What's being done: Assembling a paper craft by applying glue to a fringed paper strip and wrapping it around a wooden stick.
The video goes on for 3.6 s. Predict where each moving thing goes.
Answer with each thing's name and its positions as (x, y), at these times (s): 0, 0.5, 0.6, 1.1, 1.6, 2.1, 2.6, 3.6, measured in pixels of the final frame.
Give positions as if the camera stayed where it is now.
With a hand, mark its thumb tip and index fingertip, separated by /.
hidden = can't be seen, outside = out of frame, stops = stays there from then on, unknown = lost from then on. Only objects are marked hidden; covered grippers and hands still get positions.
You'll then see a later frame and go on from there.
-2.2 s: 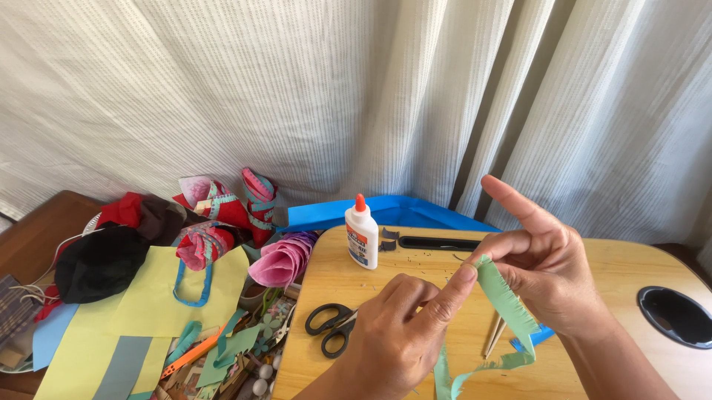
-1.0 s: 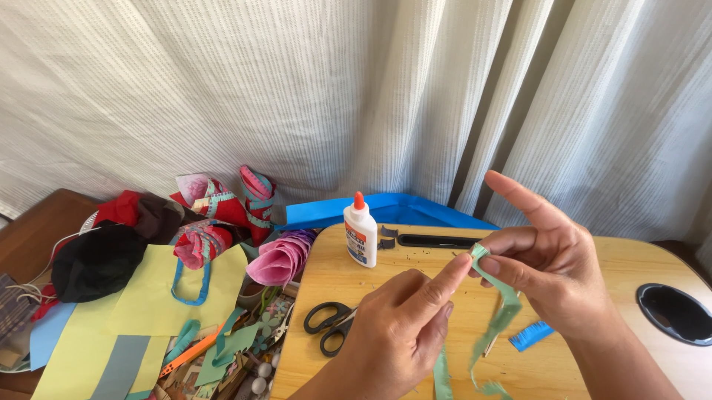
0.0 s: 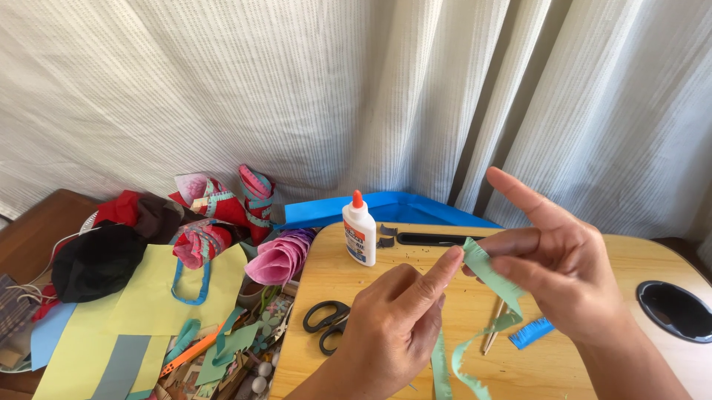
light green fringed paper strip: (506, 302) (499, 328) (488, 328) (481, 332) (463, 327) (463, 331) (464, 326) (438, 333)
left hand: (437, 292)/(452, 255) (455, 305)/(471, 270) (449, 304)/(475, 271) (459, 311)/(481, 284) (461, 334)/(468, 265) (460, 331)/(457, 264) (462, 325)/(453, 263) (468, 322)/(445, 269)
right hand: (498, 263)/(495, 178) (497, 275)/(511, 160) (497, 279)/(519, 157) (500, 286)/(522, 164) (494, 295)/(518, 173) (501, 296)/(526, 169) (495, 285)/(513, 168) (483, 278)/(515, 162)

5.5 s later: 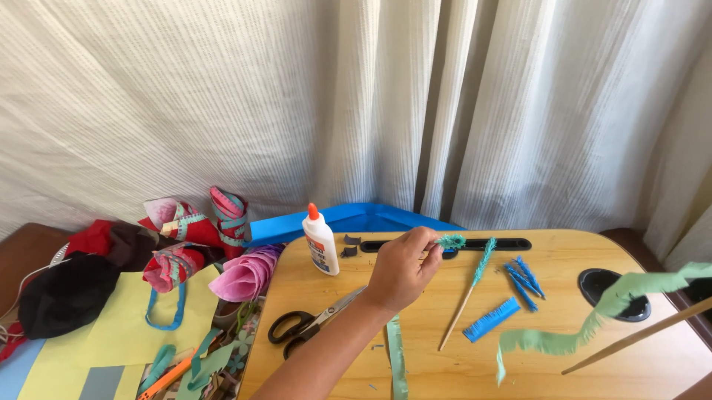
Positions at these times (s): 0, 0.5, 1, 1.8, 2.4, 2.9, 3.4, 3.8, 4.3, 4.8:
light green fringed paper strip: hidden (601, 327) (531, 266) (563, 259) (555, 269) (442, 281) (399, 289) (420, 315) (460, 334) (427, 319)
bare wooden stick: hidden (638, 342) (605, 302) (639, 306) (627, 307) (505, 313) (418, 335) (416, 313) (428, 313) (403, 290)
stick with teal fringed tip: (443, 244) (442, 227) (449, 261) (372, 292) stops
stick with teal fringed tip: (467, 293) (467, 293) (467, 293) (476, 241) (468, 259) (464, 299) (409, 310) stops
left hand: (438, 248)/(438, 242) (438, 243)/(433, 245) (414, 283)/(423, 288) (460, 273)/(457, 264) (470, 268)/(466, 259) (440, 280)/(449, 272) (402, 294)/(398, 293) (409, 330)/(405, 329) (422, 349)/(406, 334) (398, 295)/(394, 294)

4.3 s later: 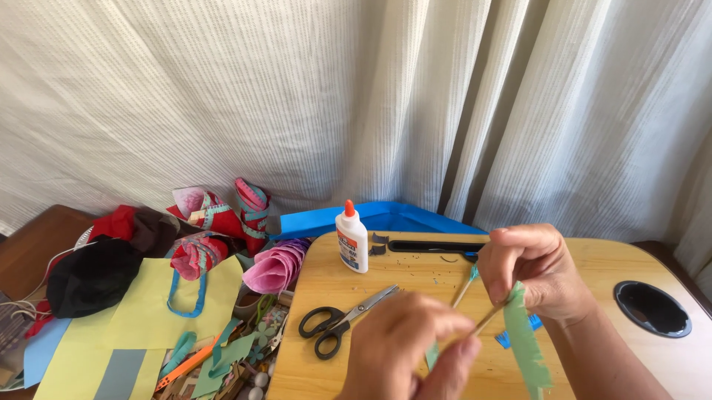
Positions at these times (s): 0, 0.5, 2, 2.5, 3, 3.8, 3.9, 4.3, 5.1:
light green fringed paper strip: (524, 342) (485, 325) (507, 331) (503, 325) (500, 321) (483, 316) (485, 317) (483, 317) (474, 311)
bare wooden stick: (487, 319) (459, 294) hidden hidden (458, 299) hidden hidden hidden hidden
left hand: (480, 354)/(459, 339) (454, 298)/(450, 297) (441, 304)/(468, 273) (451, 299)/(465, 269) (442, 292)/(460, 264) (425, 278)/(446, 253) (424, 278)/(447, 255) (426, 280)/(446, 254) (427, 283)/(446, 255)
right hand: (519, 302)/(494, 234) (490, 287)/(475, 194) (482, 275)/(488, 177) (485, 273)/(497, 167) (471, 263)/(500, 163) (462, 258)/(492, 164) (463, 257)/(495, 164) (462, 259)/(499, 167) (463, 258)/(511, 163)

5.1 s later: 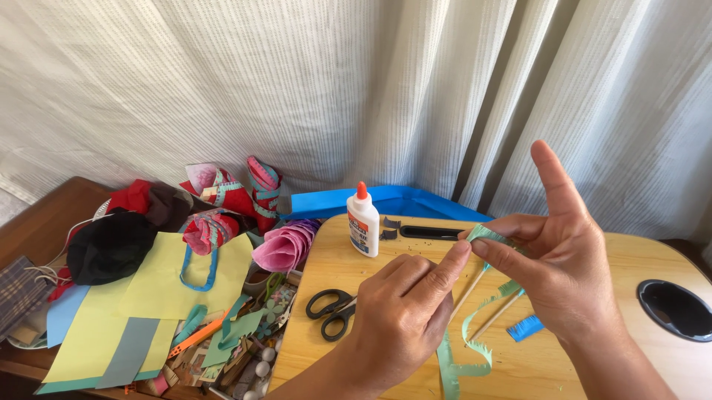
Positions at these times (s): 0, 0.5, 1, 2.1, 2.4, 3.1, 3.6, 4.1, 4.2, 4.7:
light green fringed paper strip: (487, 302) (477, 296) (472, 289) (484, 298) (483, 291) (478, 296) (480, 301) (486, 300) (493, 298) (504, 279)
bare wooden stick: hidden hidden hidden hidden hidden hidden (438, 260) (438, 276) (439, 278) (445, 285)
left hand: (439, 271)/(462, 243) (438, 269)/(461, 242) (443, 273)/(461, 242) (439, 264)/(456, 235) (437, 264)/(453, 238) (441, 268)/(454, 238) (441, 259)/(441, 237) (468, 287)/(442, 245) (466, 294)/(441, 256) (454, 286)/(453, 300)
right hand: (479, 247)/(538, 147) (478, 244)/(540, 145) (476, 244)/(543, 148) (468, 236)/(524, 155) (468, 238)/(530, 149) (469, 235)/(528, 153) (465, 249)/(533, 156) (468, 254)/(563, 150) (482, 243)/(571, 140) (496, 229)/(568, 136)

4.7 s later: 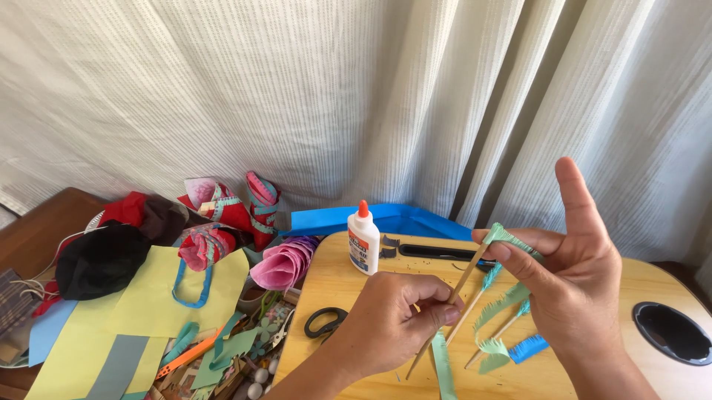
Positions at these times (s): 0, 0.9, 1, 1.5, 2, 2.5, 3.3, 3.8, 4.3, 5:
light green fringed paper strip: (506, 300) (500, 297) (499, 297) (496, 300) (499, 303) (497, 298) (492, 296) (496, 296) (487, 292) (487, 288)
bare wooden stick: (448, 306) (455, 287) (455, 287) (451, 282) (449, 312) (447, 304) (450, 280) (453, 299) (453, 294) (452, 292)
left hand: (457, 307)/(456, 320) (458, 303)/(450, 312) (457, 302)/(448, 312) (455, 299)/(439, 308) (464, 309)/(476, 309) (460, 302)/(466, 308) (454, 292)/(444, 303) (459, 301)/(465, 300) (456, 300)/(458, 298) (457, 300)/(457, 292)
right hand: (499, 250)/(566, 162) (494, 250)/(572, 174) (494, 251)/(573, 174) (489, 251)/(578, 176) (496, 251)/(553, 170) (487, 248)/(560, 171) (481, 251)/(561, 177) (486, 250)/(541, 177) stops

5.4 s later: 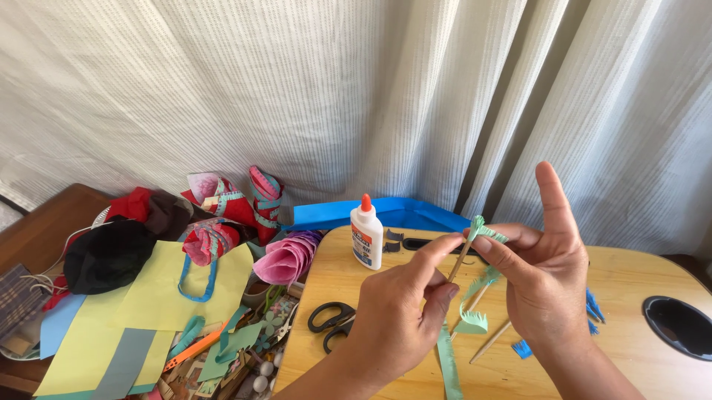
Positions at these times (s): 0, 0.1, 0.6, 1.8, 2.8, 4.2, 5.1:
light green fringed paper strip: (481, 284) (480, 285) (475, 294) (481, 294) (495, 297) (488, 292) (496, 264)
bare wooden stick: (452, 278) (451, 278) hidden (453, 292) (452, 303) (454, 281) (456, 312)
left hand: (452, 285)/(456, 242) (450, 283)/(458, 235) (443, 280)/(458, 240) (458, 293)/(463, 237) (457, 301)/(467, 234) (453, 284)/(465, 245) (462, 295)/(484, 288)
right hand: (483, 244)/(543, 169) (481, 246)/(546, 169) (479, 247)/(572, 171) (482, 245)/(559, 162) (491, 251)/(527, 164) (483, 246)/(547, 166) (508, 235)/(530, 161)

